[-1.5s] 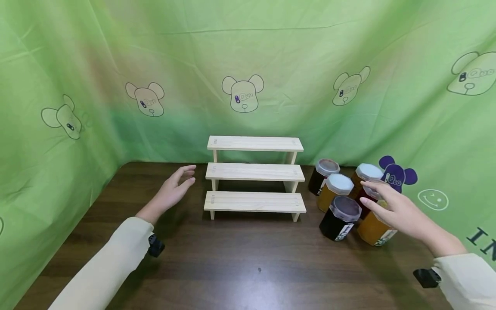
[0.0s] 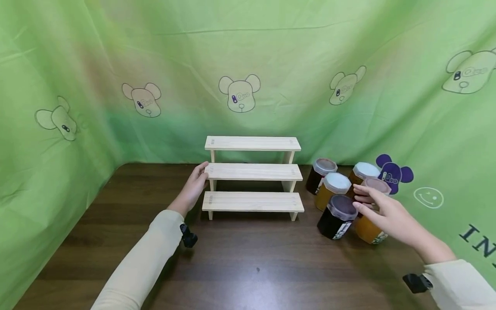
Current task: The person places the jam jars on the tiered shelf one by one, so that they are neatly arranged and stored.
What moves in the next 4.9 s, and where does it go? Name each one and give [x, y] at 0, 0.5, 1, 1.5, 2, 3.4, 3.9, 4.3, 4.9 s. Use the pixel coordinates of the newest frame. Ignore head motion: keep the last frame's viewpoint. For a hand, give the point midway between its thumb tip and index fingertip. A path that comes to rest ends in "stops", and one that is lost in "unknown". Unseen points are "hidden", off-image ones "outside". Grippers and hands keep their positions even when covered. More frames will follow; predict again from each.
dark purple jam jar: [337, 217] [337, 217] [337, 217] [337, 217] [338, 216] [337, 214] [337, 199] [335, 189] [314, 176]
right hand: [367, 196] [360, 201] [355, 208] [352, 214] [348, 217] [347, 215] [349, 200] [346, 191] [323, 178]

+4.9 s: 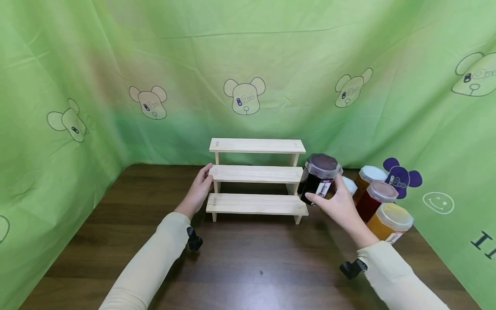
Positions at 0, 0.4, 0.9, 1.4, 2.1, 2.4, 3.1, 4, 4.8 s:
dark purple jam jar: [319, 179] [299, 169] [277, 159] [256, 148] [247, 137] [245, 134] [246, 133] [246, 128] [246, 127]
right hand: [328, 181] [309, 174] [287, 164] [268, 155] [259, 143] [257, 140] [258, 137] [260, 133] [260, 134]

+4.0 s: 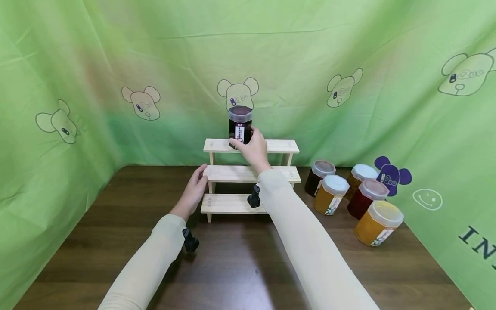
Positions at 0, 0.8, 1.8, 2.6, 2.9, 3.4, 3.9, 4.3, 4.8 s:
right hand: [254, 132] [254, 133] [261, 136] [288, 141] [306, 147] [340, 157] [365, 177] [388, 190] [399, 202]

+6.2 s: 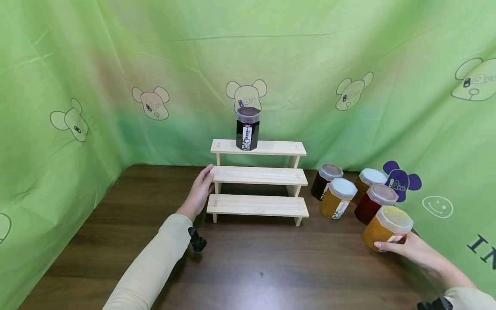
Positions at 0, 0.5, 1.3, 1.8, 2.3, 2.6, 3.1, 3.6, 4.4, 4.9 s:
orange jam jar with yellowish lid: [387, 229] [388, 229] [388, 226] [390, 221] [394, 210] [393, 203] [381, 188] [358, 170] [318, 150] [297, 143]
right hand: [392, 240] [393, 239] [395, 230] [399, 224] [403, 213] [402, 205] [388, 191] [368, 176] [328, 153] [307, 147]

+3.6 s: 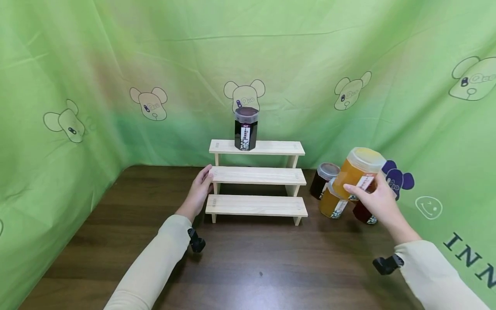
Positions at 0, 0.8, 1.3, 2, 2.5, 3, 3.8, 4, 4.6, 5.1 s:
orange jam jar with yellowish lid: [357, 174] [317, 152] [296, 144] [284, 137] [280, 135] [280, 133] [278, 131] stops
right hand: [366, 175] [326, 153] [306, 147] [293, 140] [290, 139] stops

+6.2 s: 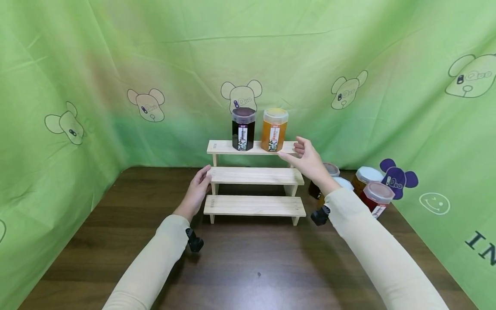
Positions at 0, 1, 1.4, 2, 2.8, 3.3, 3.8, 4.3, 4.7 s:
right hand: [303, 144] [343, 161] [351, 169] [352, 183] [344, 196] [343, 199] [345, 199] [346, 198] [347, 194]

